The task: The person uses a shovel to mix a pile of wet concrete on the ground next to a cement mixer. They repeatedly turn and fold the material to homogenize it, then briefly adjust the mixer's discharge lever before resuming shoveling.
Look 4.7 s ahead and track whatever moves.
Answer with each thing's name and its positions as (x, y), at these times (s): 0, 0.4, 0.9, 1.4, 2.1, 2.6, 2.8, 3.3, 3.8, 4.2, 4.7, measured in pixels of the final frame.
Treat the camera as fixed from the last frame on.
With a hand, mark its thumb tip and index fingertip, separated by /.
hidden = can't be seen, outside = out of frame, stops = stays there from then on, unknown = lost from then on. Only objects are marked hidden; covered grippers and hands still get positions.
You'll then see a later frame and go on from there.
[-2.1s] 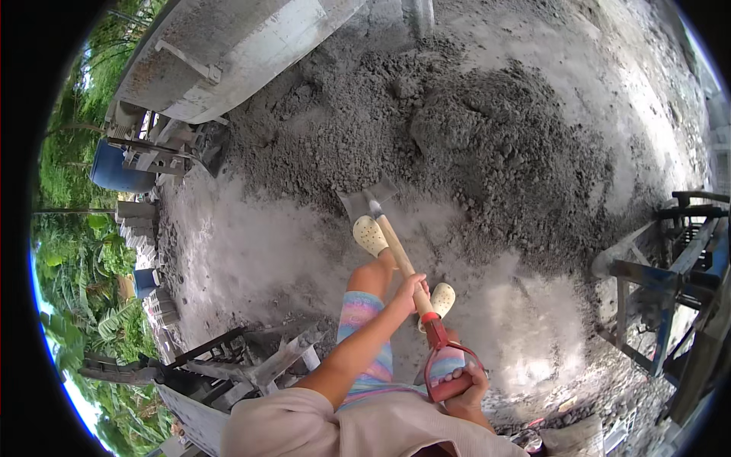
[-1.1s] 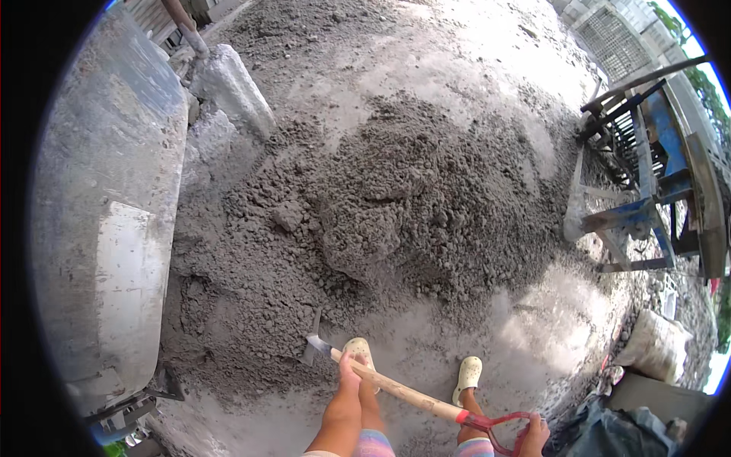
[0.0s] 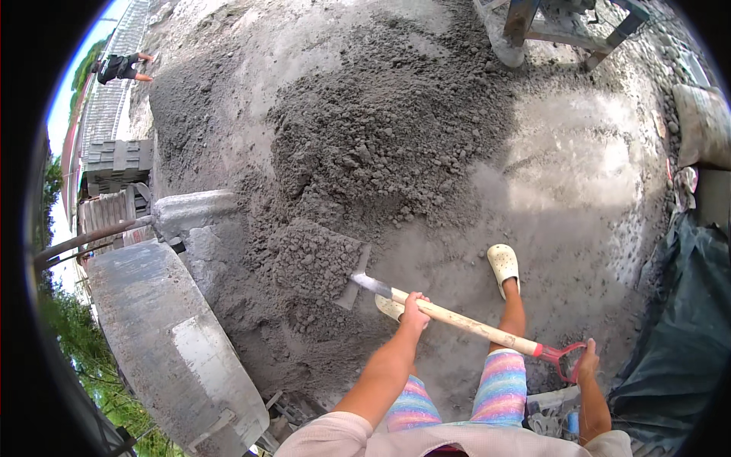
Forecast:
wooden shovel with red handle: (440, 314) (417, 254) (459, 308) (527, 327) (420, 370) (395, 379) (380, 375) (371, 347) (388, 326) (405, 329) (447, 315)
left hand: (419, 292)/(418, 296) (398, 224)/(391, 227) (430, 284)/(435, 290) (529, 301)/(534, 307) (401, 339)/(407, 343) (405, 347)/(408, 353) (393, 345)/(396, 349) (368, 336)/(384, 333) (365, 325)/(371, 326) (383, 325)/(386, 328) (419, 297)/(420, 302)
right hand: (592, 339)/(581, 353) (551, 334)/(546, 348) (642, 301)/(635, 314) (686, 361)/(680, 348) (520, 400)/(521, 399) (467, 411)/(473, 411) (436, 413)/(440, 412) (428, 340)/(442, 337) (482, 263)/(486, 280) (513, 269)/(517, 283) (611, 298)/(606, 311)

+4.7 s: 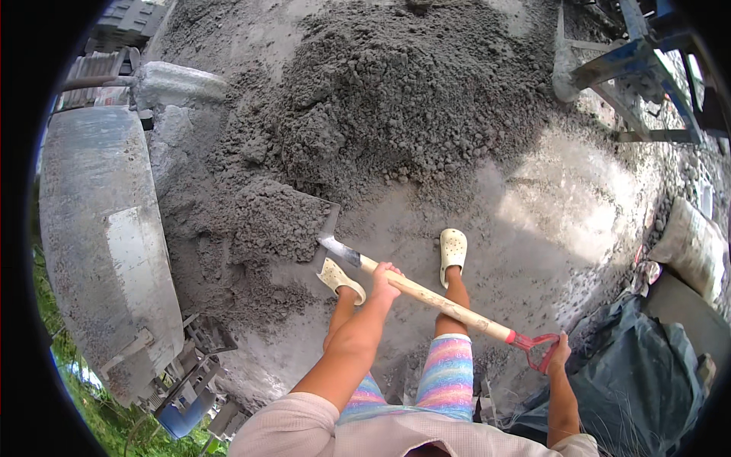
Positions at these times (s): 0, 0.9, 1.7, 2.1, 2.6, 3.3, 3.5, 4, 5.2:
wooden shovel with red handle: (413, 290) (384, 251) (429, 290) (344, 317) (325, 266) (323, 264) (333, 271) (363, 269) (384, 186)
left hand: (390, 262)/(389, 267) (365, 223)/(365, 228) (419, 259)/(423, 265) (351, 276)/(353, 278) (349, 244)/(351, 247) (300, 259)/(313, 264) (312, 248)/(332, 255) (328, 244)/(328, 248) (376, 147)/(360, 150)
right hand: (564, 332)/(556, 341) (555, 314)/(544, 326) (605, 327)/(591, 346) (458, 350)/(456, 367) (429, 275)/(427, 288) (464, 305)/(459, 319) (469, 315)/(457, 333) (495, 290)/(487, 304) (470, 354)/(467, 364)

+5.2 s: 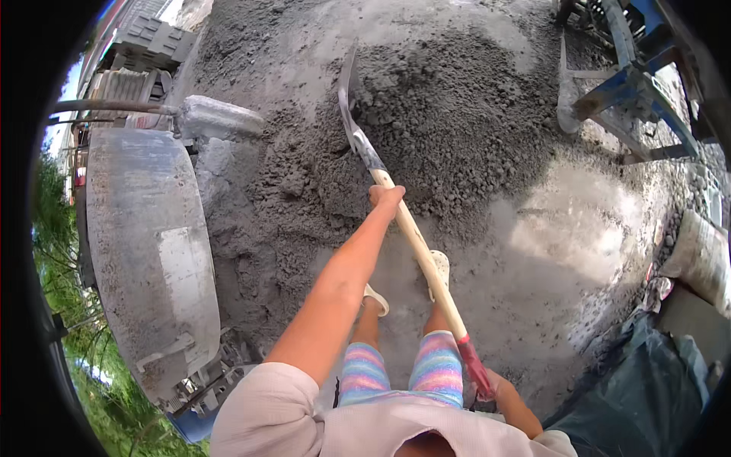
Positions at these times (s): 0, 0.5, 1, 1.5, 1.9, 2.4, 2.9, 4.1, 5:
wooden shovel with red handle: (405, 223) (404, 306) (393, 335) (337, 342) (327, 329) (328, 304) (354, 281) (408, 289) (391, 312)
left hand: (399, 191)/(386, 192) (394, 282)/(395, 287) (393, 300)/(396, 304) (355, 324)/(359, 326) (350, 307)/(352, 310) (351, 291)/(357, 294) (339, 275)/(351, 281) (397, 268)/(396, 270) (389, 290)/(391, 294)
right hand: (477, 366)/(474, 375) (586, 355)/(573, 367) (506, 395)/(501, 407) (393, 370)/(397, 376) (367, 352)/(373, 365) (389, 313)/(391, 321) (474, 281)/(469, 295) (537, 360)/(521, 365) (577, 357)/(568, 371)

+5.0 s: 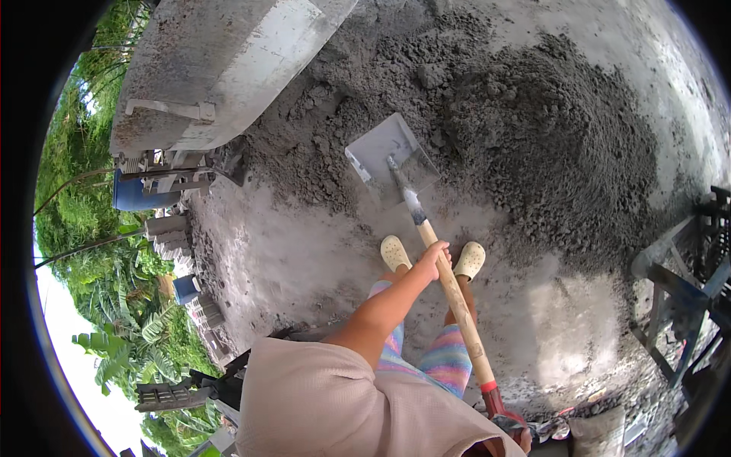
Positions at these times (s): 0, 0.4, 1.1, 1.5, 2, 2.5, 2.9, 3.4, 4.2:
wooden shovel with red handle: (442, 265) (403, 267) (348, 223) (384, 191) (407, 191) (384, 209) (414, 243) (479, 240) (433, 265)
left hand: (448, 242)/(445, 247) (416, 244)/(415, 250) (371, 216)/(370, 219) (409, 198)/(408, 201) (376, 200)/(376, 208) (381, 189)/(379, 193) (415, 222)/(412, 224) (495, 228)/(487, 226) (439, 242)/(433, 248)
right hand: (537, 426)/(522, 431) (488, 412)/(474, 418) (383, 285)/(382, 291) (457, 228)/(456, 236) (507, 242)/(504, 249) (474, 298)/(462, 302) (494, 348)/(481, 350) (467, 376)/(456, 376) (491, 426)/(478, 419)

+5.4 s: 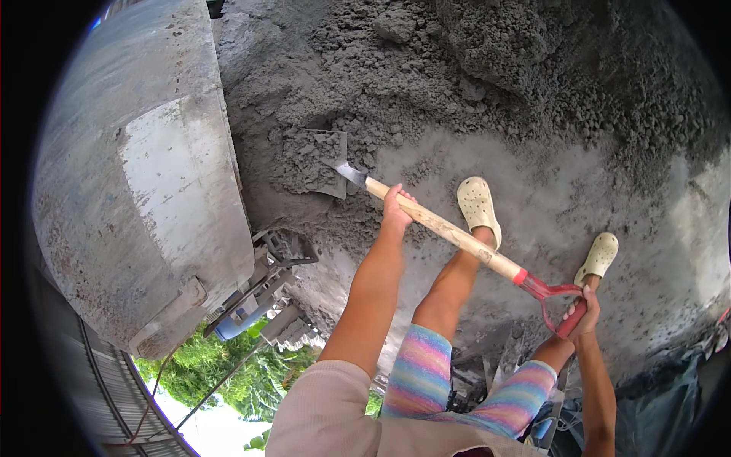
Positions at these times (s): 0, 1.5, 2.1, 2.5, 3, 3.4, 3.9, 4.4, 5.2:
wooden shovel with red handle: (434, 223) (629, 315) (419, 196) (444, 203) (567, 267) (637, 242) (571, 303) (396, 237) (439, 255)
left hand: (400, 183)/(398, 192) (641, 295)/(635, 304) (376, 160)/(381, 167) (420, 174)/(419, 180) (570, 240)/(565, 244) (673, 251)/(659, 243) (569, 269)/(564, 278) (358, 200)/(365, 207) (394, 205)/(395, 214)

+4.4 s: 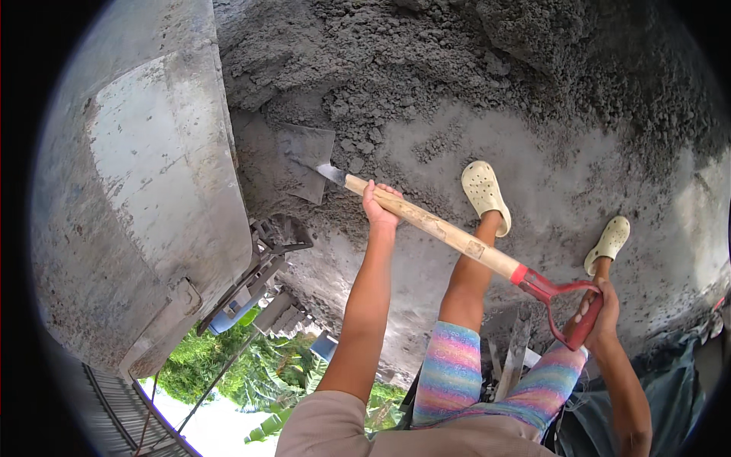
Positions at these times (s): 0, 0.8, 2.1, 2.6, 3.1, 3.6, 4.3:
wooden shovel with red handle: (425, 221) (475, 240) (653, 306) (455, 172) (480, 205) (612, 268) (664, 278)
left hand: (371, 178)/(380, 187) (415, 184)/(417, 194) (661, 282)/(656, 291) (414, 136)/(419, 147) (455, 169)/(453, 176) (628, 251)/(623, 253) (686, 273)/(679, 274)
right hand: (604, 280)/(595, 294) (629, 307)/(619, 314) unknown

